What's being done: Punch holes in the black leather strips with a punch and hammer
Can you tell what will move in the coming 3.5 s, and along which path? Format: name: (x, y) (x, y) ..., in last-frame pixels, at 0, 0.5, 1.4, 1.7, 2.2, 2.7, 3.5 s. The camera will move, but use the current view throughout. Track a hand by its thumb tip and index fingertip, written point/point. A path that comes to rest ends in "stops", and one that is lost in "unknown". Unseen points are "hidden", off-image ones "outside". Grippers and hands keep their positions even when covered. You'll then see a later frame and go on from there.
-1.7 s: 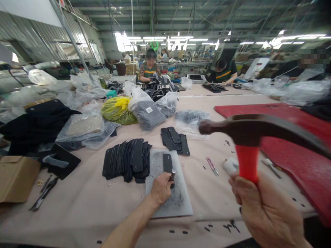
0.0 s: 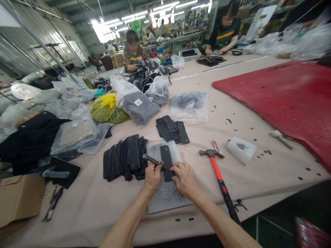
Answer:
metal hole punch: (154, 161) (157, 163) (160, 163) (156, 163) (161, 170) (163, 172) (167, 174)
left hand: (159, 165)/(162, 163) (161, 167)/(164, 165) (162, 168)/(164, 166) (161, 167)/(164, 166) (167, 175)/(170, 172) (168, 175)/(172, 172) (170, 176)/(173, 173)
right hand: (175, 177)/(171, 172) (177, 179)/(174, 181) (179, 180)/(176, 180) (177, 179)/(171, 172) (179, 179)/(175, 166) (179, 180)/(175, 166) (202, 175)/(202, 166)

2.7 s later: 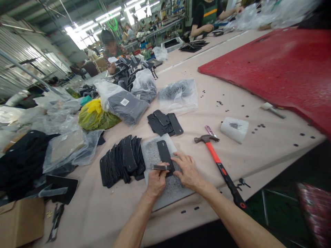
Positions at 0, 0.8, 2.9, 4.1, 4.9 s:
metal hole punch: (160, 167) (164, 169) (164, 166) (143, 171) (151, 172)
black leather strip: (129, 153) (129, 153) (129, 153) (129, 153) (130, 160)
left hand: (166, 169)/(169, 166) (167, 170)/(170, 167) (172, 161)/(172, 157) (148, 172)/(152, 171) (154, 177)/(155, 171)
right hand: (178, 172)/(171, 159) (199, 163)/(198, 154) (189, 164)/(183, 155) (174, 163)/(176, 154) (130, 157)/(117, 159)

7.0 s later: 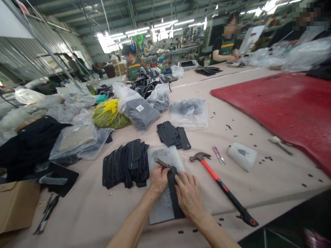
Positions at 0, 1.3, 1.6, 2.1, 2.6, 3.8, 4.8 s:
metal hole punch: (163, 164) (162, 168) (164, 174) (157, 172) (152, 167) (165, 166) (171, 167)
left hand: (167, 168)/(170, 167) (172, 171)/(174, 170) (174, 178)/(176, 176) (167, 175)/(167, 173) (161, 169)/(161, 168) (170, 168)/(173, 167) (171, 169)/(174, 167)
right hand: (178, 185)/(174, 176) (184, 171)/(181, 175) (184, 177)/(185, 184) (202, 198)/(205, 208) unknown

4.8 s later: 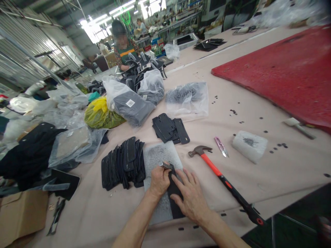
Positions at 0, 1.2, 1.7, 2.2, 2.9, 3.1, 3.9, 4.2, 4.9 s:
claw hammer with red and black handle: (221, 176) (193, 167) (195, 173) (216, 163) (224, 177) stops
metal hole punch: (166, 166) (167, 164) (168, 167) (168, 165) (148, 159) (149, 164) (151, 179) (153, 180) (156, 173)
black leather strip: (175, 193) (170, 197) (170, 197) (170, 197) (171, 192) (171, 192) (167, 176) (166, 171) (166, 163)
left hand: (166, 168)/(170, 166) (166, 171)/(168, 172) (166, 170)/(169, 171) (167, 170)/(168, 172) (156, 163)/(159, 163) (155, 167)/(158, 168) (157, 182)/(161, 179) (160, 184)/(164, 180) (163, 175)/(166, 172)
right hand: (177, 194)/(172, 177) (194, 181)/(205, 188) (196, 184)/(209, 189) (213, 180)/(224, 188) (173, 199)/(167, 181) (174, 199)/(168, 180) (170, 178)/(166, 162) (175, 191)/(171, 172) (174, 182)/(170, 165)

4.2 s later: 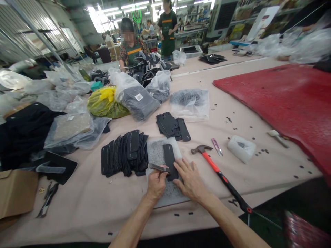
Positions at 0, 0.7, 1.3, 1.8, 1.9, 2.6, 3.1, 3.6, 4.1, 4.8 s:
claw hammer with red and black handle: (218, 172) (218, 172) (218, 172) (218, 172) (218, 172) (218, 172) (218, 172) (218, 172) (214, 167) (221, 155)
metal hole punch: (158, 168) (161, 162) (156, 158) (157, 160) (157, 159) (161, 162) (164, 163) (167, 164) (171, 163) (172, 162)
black leather strip: (170, 162) (169, 155) stops
left hand: (165, 171)/(168, 169) (167, 164)/(170, 162) (164, 161)/(167, 160) (164, 163)/(167, 161) (164, 163)/(167, 161) (168, 165)/(171, 163) (168, 166)/(172, 163) (169, 167)/(173, 163) (170, 168)/(173, 165) (170, 168)/(172, 169)
right hand: (176, 180)/(174, 164) (176, 173)/(173, 157) (178, 172)/(173, 166) (178, 173)/(173, 172) (178, 172)/(173, 171) (179, 172)/(177, 155) (179, 172)/(177, 156) (179, 172)/(177, 156) (212, 169)/(213, 161) (217, 166)/(217, 173)

